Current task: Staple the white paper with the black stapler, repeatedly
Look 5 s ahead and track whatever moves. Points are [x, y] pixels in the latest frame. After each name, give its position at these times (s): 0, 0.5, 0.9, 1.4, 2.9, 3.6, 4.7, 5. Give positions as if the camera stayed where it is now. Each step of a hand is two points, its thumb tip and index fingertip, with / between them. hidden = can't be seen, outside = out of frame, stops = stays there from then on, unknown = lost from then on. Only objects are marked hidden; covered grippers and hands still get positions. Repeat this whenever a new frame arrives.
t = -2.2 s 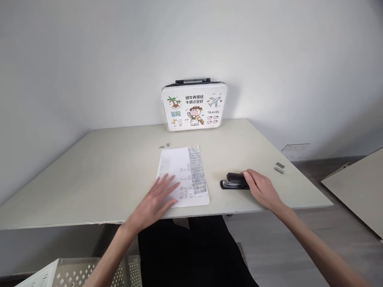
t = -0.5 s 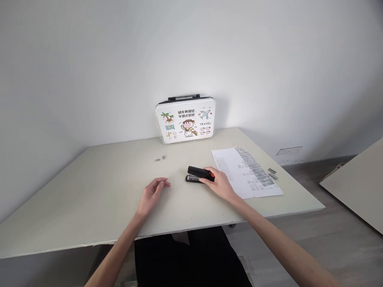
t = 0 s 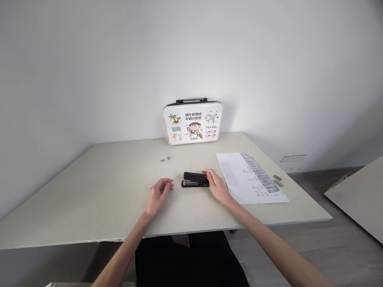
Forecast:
black stapler: [196, 180] [195, 180] [187, 190] [198, 182] [165, 162] stops
short silver staple strip: hidden hidden hidden hidden [166, 190] hidden [268, 169] [268, 169]
left hand: [171, 182]/[172, 183] [166, 180]/[166, 180] [167, 177]/[176, 180] [168, 183]/[171, 179] [160, 178]/[169, 178] [154, 191]/[158, 192] [176, 191]/[177, 186] [198, 163]/[191, 156]
right hand: [208, 172]/[201, 174] [198, 183]/[198, 178] [198, 192]/[186, 195] [205, 187]/[200, 181] [166, 196]/[163, 185] [247, 166]/[247, 164] [239, 179]/[235, 175] [227, 186]/[224, 181]

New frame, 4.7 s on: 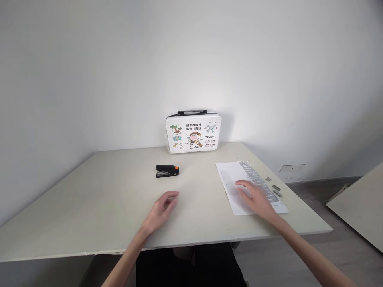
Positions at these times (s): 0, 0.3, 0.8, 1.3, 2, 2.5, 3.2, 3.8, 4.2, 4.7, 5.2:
black stapler: [168, 171] [168, 171] [154, 169] stops
white printed paper: [249, 187] [249, 187] [249, 187] [249, 187] [249, 187] [249, 187] [249, 187] [241, 192] [210, 202] [170, 213] [145, 216]
left hand: [177, 200]/[178, 195] [199, 172]/[192, 165] [176, 165]/[174, 161] [172, 180]/[175, 182] [171, 183]/[174, 185] [173, 189]/[176, 190] [173, 197]/[176, 196] [173, 198]/[177, 195] [177, 197]/[178, 194] [167, 207]/[171, 193] [140, 202]/[142, 190]
right hand: [239, 189]/[236, 185] [228, 196]/[225, 191] [229, 195]/[225, 189] [229, 194]/[226, 189] [229, 193]/[225, 188] [230, 194]/[226, 190] [237, 190]/[233, 184] [225, 197]/[225, 188] [193, 210]/[194, 195] [193, 215]/[189, 201] [239, 200]/[236, 202]

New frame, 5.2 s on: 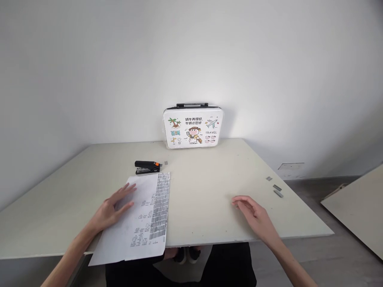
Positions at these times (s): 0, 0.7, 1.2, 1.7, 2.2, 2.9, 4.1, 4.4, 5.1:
black stapler: [147, 167] [147, 167] [147, 167] [147, 167] [147, 165] [220, 208] stops
short silver staple strip: [166, 163] [166, 163] [166, 163] [166, 163] [166, 163] [166, 163] [166, 163] [166, 163] [194, 186]
left hand: [133, 201]/[135, 188] [119, 192]/[121, 195] [119, 193]/[121, 195] [129, 172]/[128, 170] [148, 163]/[146, 162] [220, 210]/[217, 204] [172, 176]/[172, 174] [167, 165]/[170, 163] [187, 181]/[188, 182]
right hand: [239, 201]/[234, 203] [239, 203]/[234, 203] [238, 204]/[233, 203] [237, 203]/[233, 204] [237, 203]/[232, 205] [240, 199]/[233, 200] [225, 212]/[225, 202] stops

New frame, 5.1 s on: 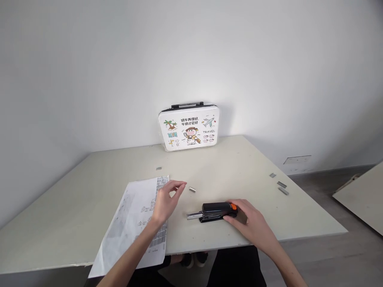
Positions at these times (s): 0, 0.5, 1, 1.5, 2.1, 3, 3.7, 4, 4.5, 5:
white printed paper: [137, 222] [137, 222] [137, 222] [137, 222] [137, 222] [137, 222] [137, 222] [142, 222] [174, 212] [175, 204]
short silver staple strip: [192, 190] [192, 187] [186, 197] [190, 214] [190, 214] hidden hidden hidden hidden hidden
left hand: [184, 185]/[187, 185] [192, 187]/[194, 188] [187, 198]/[191, 197] [192, 215]/[195, 215] [192, 215]/[193, 214] [205, 226]/[204, 219] [157, 251]/[157, 217] [141, 253]/[158, 232] [174, 243]/[195, 227] [188, 236]/[203, 221]

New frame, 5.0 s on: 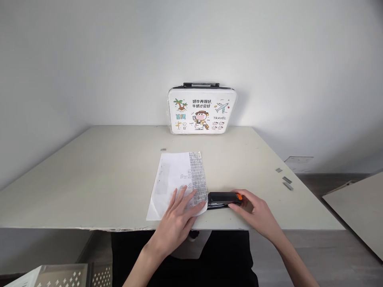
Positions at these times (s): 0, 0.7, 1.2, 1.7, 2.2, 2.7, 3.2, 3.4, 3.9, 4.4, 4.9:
black stapler: [224, 200] [227, 200] [220, 203] [219, 203] [219, 204] [230, 201] [223, 201] [234, 201] [257, 195] [238, 179] [201, 171]
white printed paper: [179, 184] [179, 186] [179, 185] [179, 185] [179, 185] [180, 185] [179, 186] [179, 186] [204, 185] [229, 181] [253, 177]
left hand: [190, 215]/[207, 203] [206, 230]/[214, 212] stops
right hand: [231, 202]/[231, 195] [235, 199]/[232, 192] [205, 180]/[199, 185] [202, 183]/[197, 184] [203, 184]/[198, 183] [201, 186]/[198, 179] [220, 185]/[217, 197] [239, 190]/[236, 201] [255, 198]/[258, 198] [237, 181]/[239, 181] [200, 172]/[203, 172]

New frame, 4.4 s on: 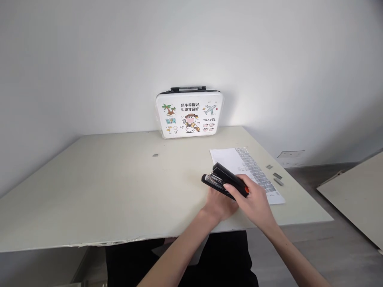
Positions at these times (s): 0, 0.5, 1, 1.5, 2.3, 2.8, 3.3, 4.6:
black stapler: [226, 182] [192, 176] [183, 183] [182, 183] [182, 184] [158, 168] [145, 162] [145, 162]
white printed paper: [220, 184] [244, 177] stops
right hand: [226, 183]/[229, 183] [191, 177]/[195, 176] [196, 171]/[189, 173] [186, 187]/[184, 182] [190, 188]/[182, 184] [159, 171]/[160, 165] [144, 174]/[142, 169] [268, 171]/[269, 170]

